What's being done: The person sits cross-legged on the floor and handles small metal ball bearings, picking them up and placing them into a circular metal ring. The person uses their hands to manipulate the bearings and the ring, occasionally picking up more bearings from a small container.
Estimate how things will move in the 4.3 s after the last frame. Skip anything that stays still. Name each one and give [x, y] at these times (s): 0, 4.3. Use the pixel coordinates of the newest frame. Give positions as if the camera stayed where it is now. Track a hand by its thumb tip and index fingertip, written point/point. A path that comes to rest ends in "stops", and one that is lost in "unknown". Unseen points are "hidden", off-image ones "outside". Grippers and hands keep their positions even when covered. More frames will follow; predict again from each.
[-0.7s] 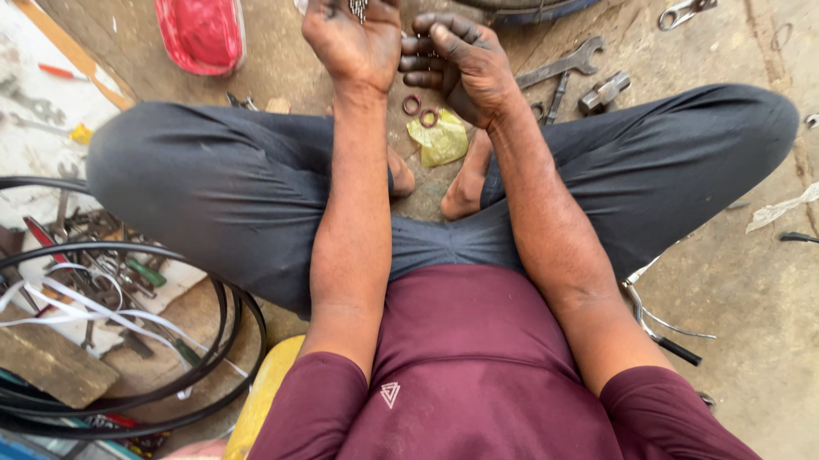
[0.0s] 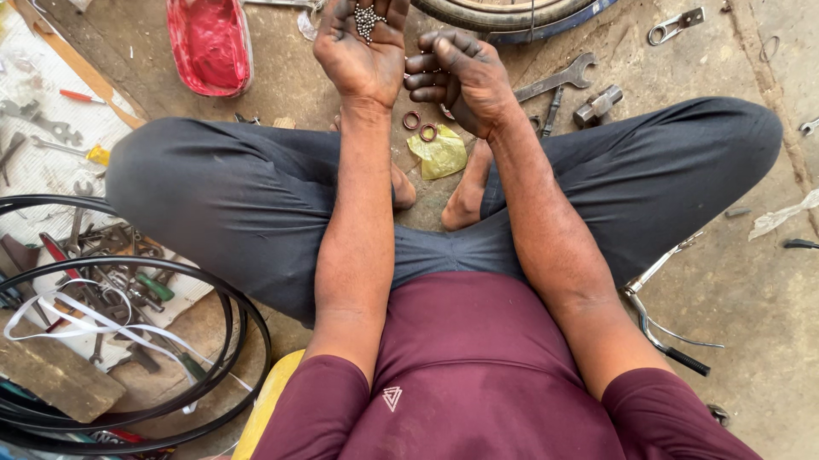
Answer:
right hand: [444, 43]/[425, 44] [471, 33]/[442, 44]

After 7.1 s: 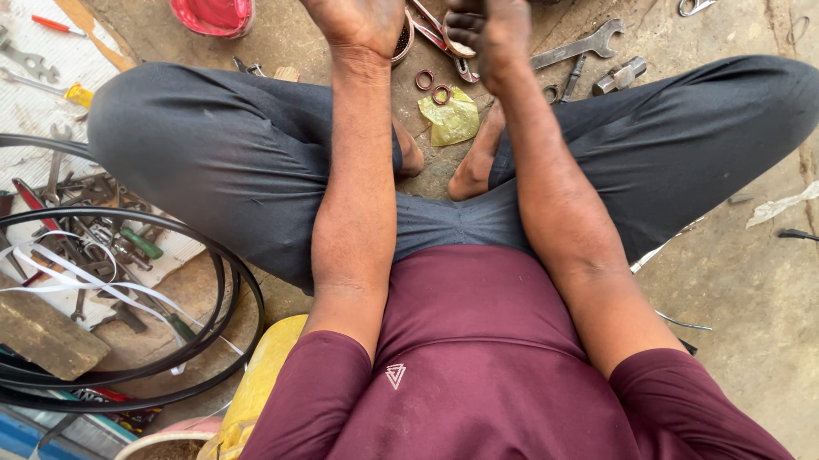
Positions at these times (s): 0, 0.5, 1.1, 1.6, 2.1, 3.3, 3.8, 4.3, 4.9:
handful of small steel ball bearings: hidden hidden [386, 7] [438, 16] [492, 25] [472, 11] [478, 17] [472, 8] outside
right hand: outside [386, 16]/[379, 5] [408, 13]/[406, 8] [446, 57]/[438, 51] [511, 25]/[514, 9] [505, 23]/outside [517, 16]/outside outside [490, 19]/[486, 14]

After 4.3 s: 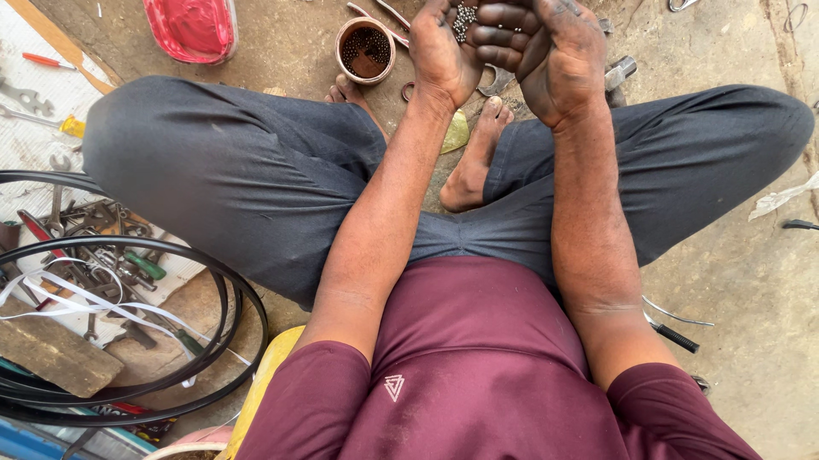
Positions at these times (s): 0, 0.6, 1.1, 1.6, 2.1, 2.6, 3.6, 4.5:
handful of small steel ball bearings: [463, 20] [440, 13] [444, 13] [448, 16] [452, 30] [427, 42] [427, 20] [420, 12]
right hand: outside [482, 28]/[478, 21] [482, 5]/[474, 7] outside [484, 28]/outside [437, 30]/[429, 23] [478, 20]/outside [488, 3]/outside

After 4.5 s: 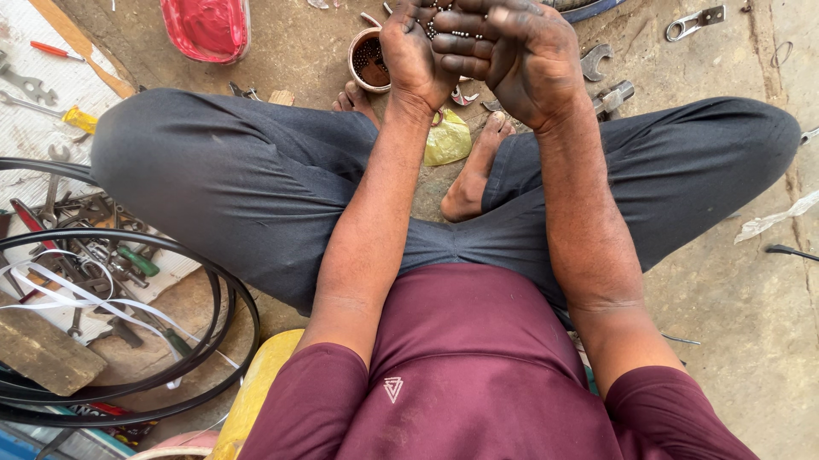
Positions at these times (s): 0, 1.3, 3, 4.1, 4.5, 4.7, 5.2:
handful of small steel ball bearings: [433, 24] hidden hidden hidden hidden [411, 10] [423, 19]
right hand: [501, 20]/outside [445, 3]/[403, 16] [423, 41]/[400, 22] [489, 18]/[478, 30] outside/[504, 4] [452, 11]/[453, 10] [424, 73]/[421, 64]

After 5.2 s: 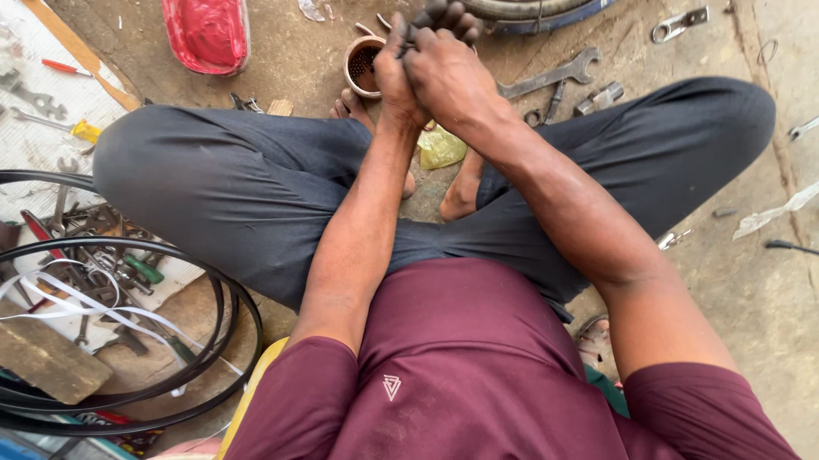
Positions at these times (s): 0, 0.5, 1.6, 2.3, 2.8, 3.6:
left hand: [396, 14]/[442, 6] outside/[427, 4] outside/[419, 4] outside/[408, 4] outside/[406, 3] outside
right hand: [420, 73]/[417, 64] [447, 23]/[442, 14] outside/[432, 7] [443, 19]/[426, 7] [445, 13]/[427, 10] outside

